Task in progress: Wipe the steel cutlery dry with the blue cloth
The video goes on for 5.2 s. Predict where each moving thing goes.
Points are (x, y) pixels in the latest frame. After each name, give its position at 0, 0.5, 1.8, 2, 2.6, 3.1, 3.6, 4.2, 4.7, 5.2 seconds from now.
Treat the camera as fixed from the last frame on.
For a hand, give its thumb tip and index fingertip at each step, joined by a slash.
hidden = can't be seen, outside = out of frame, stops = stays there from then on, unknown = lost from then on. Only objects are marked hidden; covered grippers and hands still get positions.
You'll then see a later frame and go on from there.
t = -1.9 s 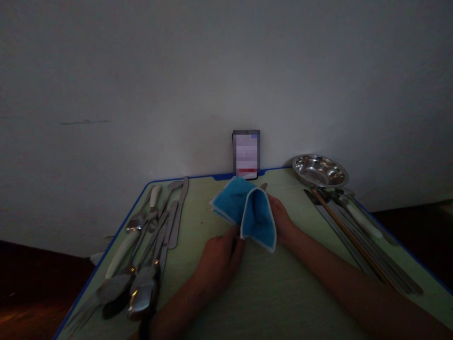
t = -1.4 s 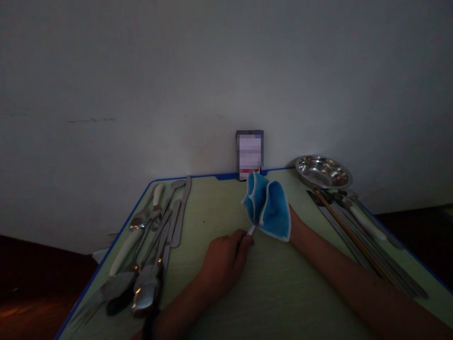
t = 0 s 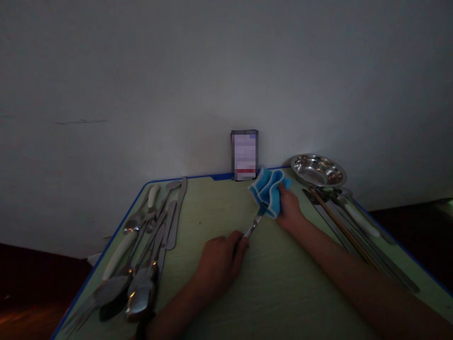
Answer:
blue cloth: (269, 191) (245, 214) (267, 191) (255, 200) (272, 191) (268, 190) (263, 193) (247, 211) (259, 195) (261, 195)
steel table knife: (257, 220) (247, 208) (261, 222) (249, 223) (265, 224) (253, 220) (254, 219) (249, 210) (249, 221) (250, 220)
left hand: (246, 240)/(246, 249) (240, 237)/(243, 245) (256, 250)/(249, 265) (249, 240)/(243, 257) (257, 257)/(250, 280) (238, 226)/(250, 233) (247, 241)/(250, 237) (247, 236)/(249, 241) (238, 225)/(245, 244) (247, 229)/(243, 250)
right hand: (278, 178)/(274, 184) (256, 194)/(249, 200) (275, 180)/(269, 187) (265, 186)/(259, 194) (276, 182)/(272, 183) (275, 180)/(268, 180) (271, 181)/(265, 184) (254, 194)/(249, 197) (266, 183)/(254, 186) (269, 181)/(259, 185)

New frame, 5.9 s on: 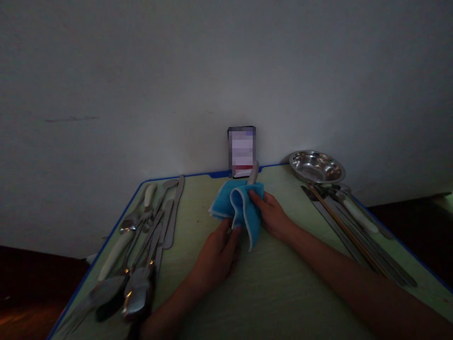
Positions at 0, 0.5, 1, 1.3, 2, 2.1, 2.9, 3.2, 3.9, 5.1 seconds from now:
blue cloth: (239, 207) (260, 187) (246, 213) (246, 213) (251, 210) (250, 210) (252, 210) (253, 211) (253, 210) (257, 205)
steel table knife: (243, 200) (250, 213) (216, 193) (219, 194) (221, 194) (222, 194) (222, 194) (221, 194) (209, 192) (202, 191)
left hand: (242, 228)/(244, 235) (245, 235)/(243, 248) (220, 214)/(225, 222) (224, 215)/(230, 214) (224, 216)/(230, 222) (224, 216)/(229, 223) (224, 216)/(230, 224) (225, 216)/(229, 224) (214, 212)/(227, 221) (211, 212)/(224, 218)
right hand: (250, 192)/(244, 196) (271, 177)/(265, 177) (257, 186)/(256, 176) (248, 192)/(247, 179) (269, 214)/(264, 218) (268, 218)/(263, 217) (265, 229)/(261, 230) (257, 233)/(260, 233) (255, 229)/(257, 225) (242, 219)/(235, 201)

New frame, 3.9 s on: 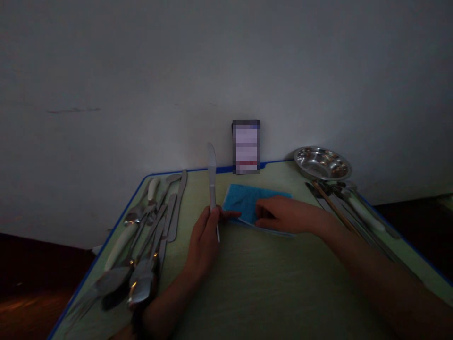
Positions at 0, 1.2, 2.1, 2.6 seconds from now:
blue cloth: (256, 206) (260, 201) (249, 199) hidden
steel table knife: (212, 187) (206, 185) (240, 193) (250, 200)
left hand: (217, 207)/(230, 216) (215, 207)/(227, 213) (238, 220)/(240, 238) (245, 230)/(249, 245)
right hand: (258, 225)/(260, 221) (245, 215)/(238, 197) (264, 181)/(253, 188) unknown

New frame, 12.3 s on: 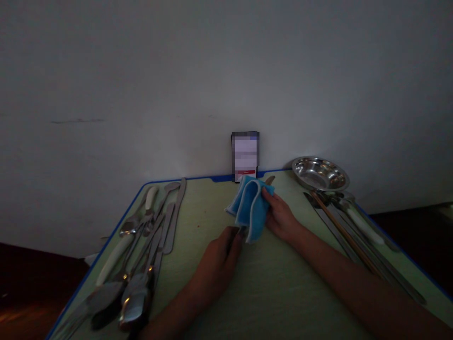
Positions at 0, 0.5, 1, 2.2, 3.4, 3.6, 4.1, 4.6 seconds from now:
blue cloth: (250, 206) (262, 194) (254, 197) (267, 194) (249, 217) (249, 216) (258, 197) (258, 218)
steel table knife: (251, 210) (253, 221) (248, 222) (267, 232) (255, 199) (255, 200) (255, 224) (246, 225)
left hand: (242, 236)/(245, 242) (244, 241)/(248, 246) (244, 239)/(247, 245) (264, 297)/(266, 262) (249, 249)/(241, 251) (247, 244)/(243, 248) (249, 247)/(244, 256) (226, 223)/(230, 227)
right hand: (262, 188)/(257, 189) (272, 182)/(264, 181) (266, 185)/(260, 186) (274, 184)/(268, 184) (256, 197)/(253, 201) (257, 196)/(253, 200) (267, 184)/(258, 186) unknown

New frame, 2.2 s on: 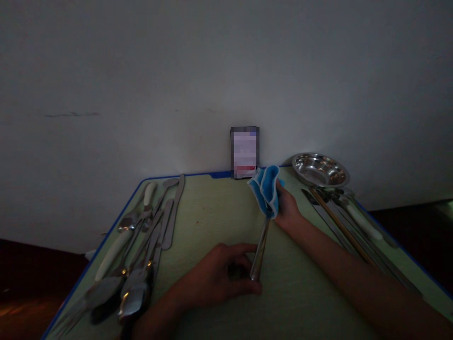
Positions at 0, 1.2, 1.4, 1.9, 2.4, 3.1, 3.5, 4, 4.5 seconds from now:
blue cloth: (266, 191) (247, 213) (248, 212) (257, 194) (257, 214) (258, 260) (272, 256) (293, 245) (290, 248)
steel table knife: (265, 229) (254, 196) (254, 196) (254, 220) (244, 221) (229, 223) (197, 202) (223, 173) (223, 179)
left hand: (262, 292)/(265, 258) (248, 245)/(239, 247) (246, 240)/(242, 244) (248, 243)/(243, 252) (225, 219)/(228, 223) (215, 212)/(216, 226) (155, 180)/(162, 199) (188, 141)/(193, 166) (195, 152)/(197, 172)
right hand: (273, 181)/(267, 180) (255, 193)/(252, 198) (256, 192)/(252, 196) (267, 181)/(258, 182) unknown

